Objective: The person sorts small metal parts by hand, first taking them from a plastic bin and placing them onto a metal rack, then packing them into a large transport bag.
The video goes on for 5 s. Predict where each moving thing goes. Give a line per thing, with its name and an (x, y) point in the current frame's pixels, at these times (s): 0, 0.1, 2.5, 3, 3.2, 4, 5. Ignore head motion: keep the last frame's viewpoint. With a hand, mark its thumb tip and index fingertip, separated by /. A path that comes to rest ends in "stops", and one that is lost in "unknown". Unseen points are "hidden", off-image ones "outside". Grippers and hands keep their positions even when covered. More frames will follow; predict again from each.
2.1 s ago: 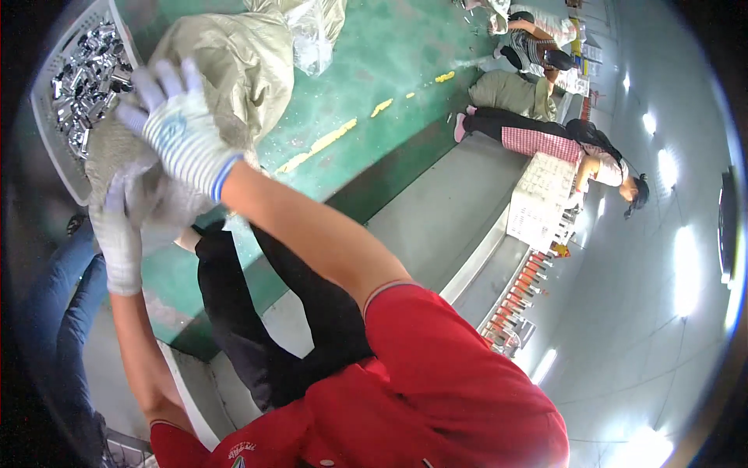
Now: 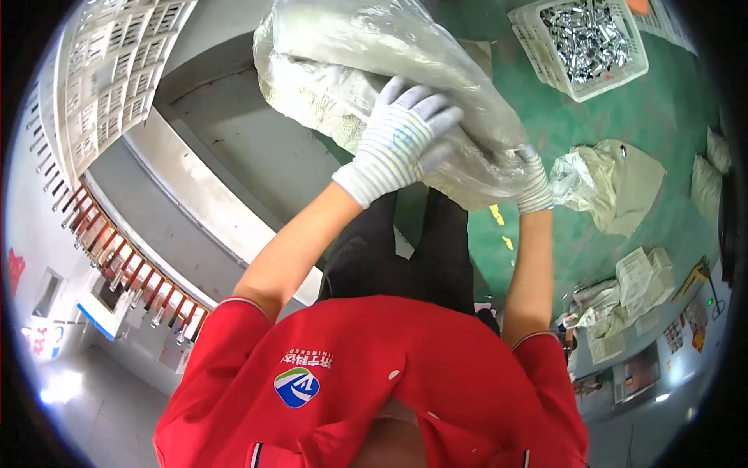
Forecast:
beige woven sack with clear plastic liner: (392, 99) (399, 106) (457, 52) (434, 57) (448, 66) (441, 43) (447, 39)
left hand: (430, 132)/(436, 111) (387, 155)/(385, 136) (346, 38)/(382, 32) (364, 31)/(398, 25) (333, 23)/(380, 16) outside (343, 13)/outside
right hand: (525, 144)/(499, 130) (529, 136)/(506, 124) (588, 82)/(571, 82) (463, 40)/(458, 42) (548, 72)/(531, 57) (593, 91)/(568, 68) (591, 90)/(568, 73)

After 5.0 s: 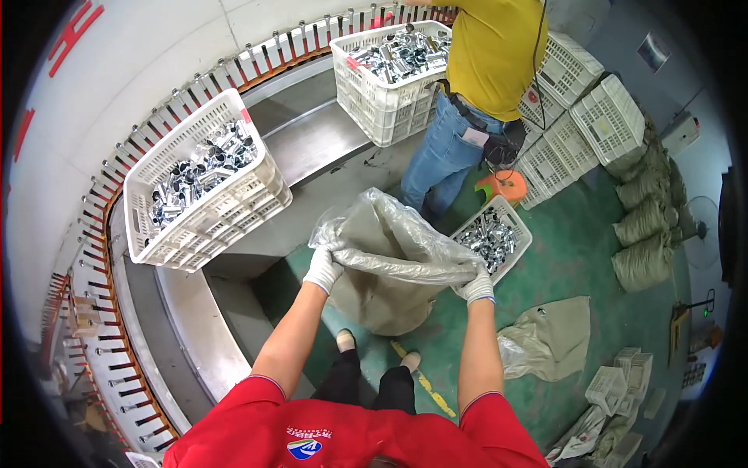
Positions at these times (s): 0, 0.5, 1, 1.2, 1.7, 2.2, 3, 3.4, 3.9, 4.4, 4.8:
beige woven sack with clear plastic liner: (392, 260) (397, 270) (406, 267) (399, 277) (408, 280) (410, 276) (405, 273) stops
left hand: (343, 243)/(341, 227) (353, 270)/(357, 257) (364, 236)/(363, 225) (354, 249)/(364, 246) (352, 254)/(366, 255) (353, 251)/(369, 252) (345, 254)/(359, 255) (340, 255)/(353, 256) (337, 258)/(350, 258) stops
right hand: (482, 261)/(467, 260) (487, 269)/(474, 269) (507, 262)/(496, 257) (504, 272)/(485, 265) (503, 273)/(485, 268) (499, 268)/(493, 263) (494, 267)/(479, 267) stops

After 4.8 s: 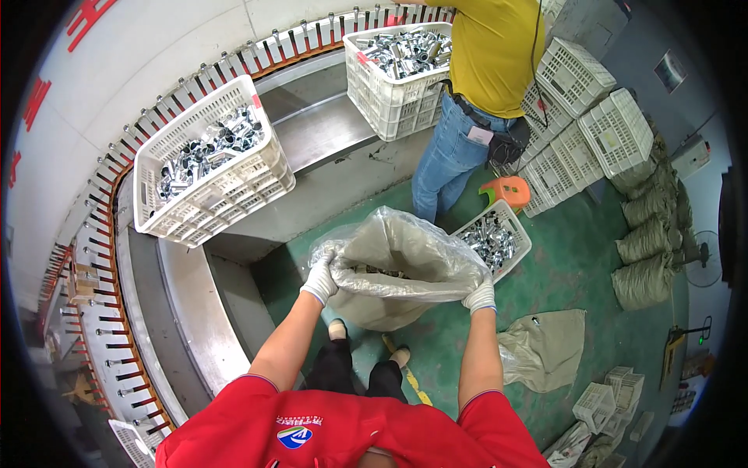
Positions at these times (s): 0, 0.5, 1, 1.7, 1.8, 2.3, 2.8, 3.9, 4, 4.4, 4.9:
beige woven sack with clear plastic liner: (393, 269) (392, 271) (391, 272) (392, 267) (390, 266) (390, 274) (392, 266) (379, 260) (366, 280) (366, 277) (367, 272)
left hand: (334, 249)/(346, 251) (331, 254)/(343, 256) (330, 256)/(342, 259) (332, 251)/(344, 254) (331, 251)/(342, 254) (327, 255)/(341, 257) (311, 239)/(324, 236) (306, 214)/(314, 210) (302, 221)/(312, 218) (304, 222)/(310, 215) (315, 222)/(324, 215)
right hand: (487, 268)/(471, 265) (486, 269)/(470, 266) (484, 269)/(469, 266) (487, 266)/(471, 264) (486, 266)/(470, 263) (485, 272)/(469, 269) (482, 262)/(469, 256) (469, 228)/(454, 227) (472, 231)/(460, 227) (477, 316)/(469, 307) (454, 267)/(458, 253)

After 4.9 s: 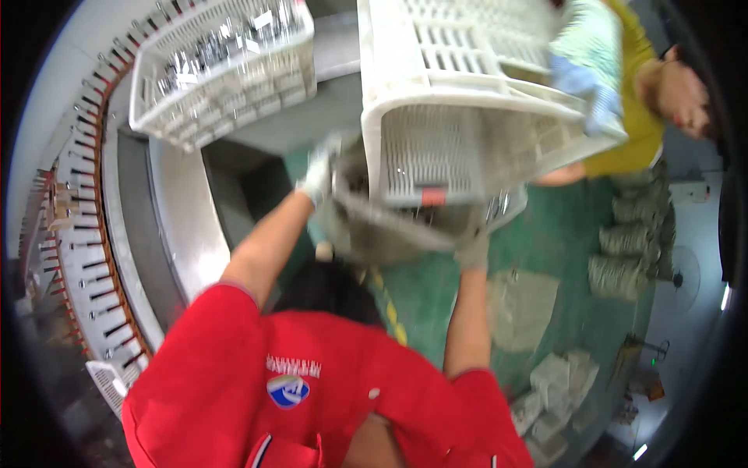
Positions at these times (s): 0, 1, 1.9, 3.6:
beige woven sack with clear plastic liner: (392, 222) (413, 255) (415, 265) (393, 204)
left hand: (349, 158)/(358, 153) outside outside (357, 163)/(366, 122)
right hand: (478, 237)/(484, 224) (484, 298)/(468, 293) (473, 307)/(458, 308) (470, 257)/(463, 248)

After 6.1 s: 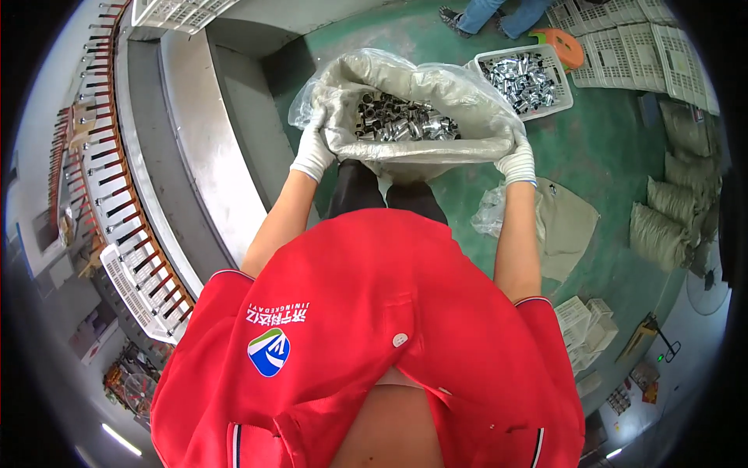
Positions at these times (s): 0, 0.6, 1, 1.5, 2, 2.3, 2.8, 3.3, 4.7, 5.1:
left hand: (325, 107)/(339, 105) (339, 145)/(339, 144) (349, 158)/(350, 149) (336, 142)/(348, 137) (326, 136)/(343, 131) (327, 133)/(343, 128) (329, 129)/(347, 123) (328, 127)/(344, 120) (329, 142)/(340, 134) (318, 138)/(335, 131)

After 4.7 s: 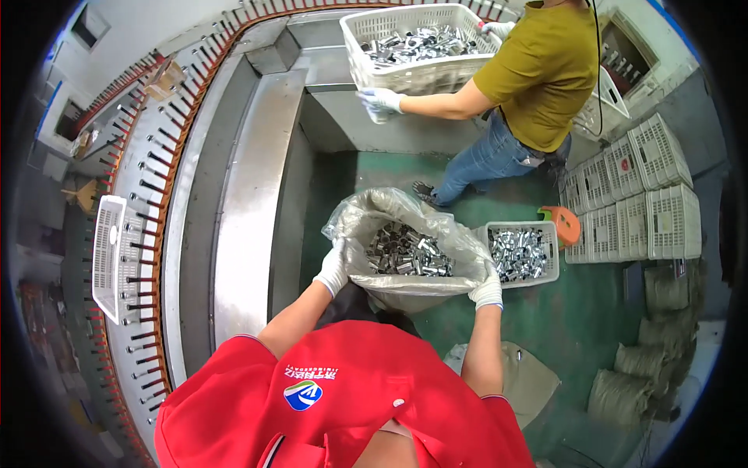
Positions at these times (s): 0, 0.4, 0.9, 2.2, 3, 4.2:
beige woven sack with clear plastic liner: (406, 249) (407, 246) (402, 257) (398, 230) (419, 259) (567, 307)
left hand: (343, 238)/(353, 237) (337, 228)/(351, 231) (323, 215)/(339, 214) (329, 197)/(338, 190) (359, 260)/(360, 268) (516, 293)/(511, 298)
right hand: (489, 258)/(477, 255) (491, 255)/(478, 249) (493, 240)/(478, 236) (478, 214)/(467, 210) (495, 257)/(487, 254) (619, 324)/(608, 318)

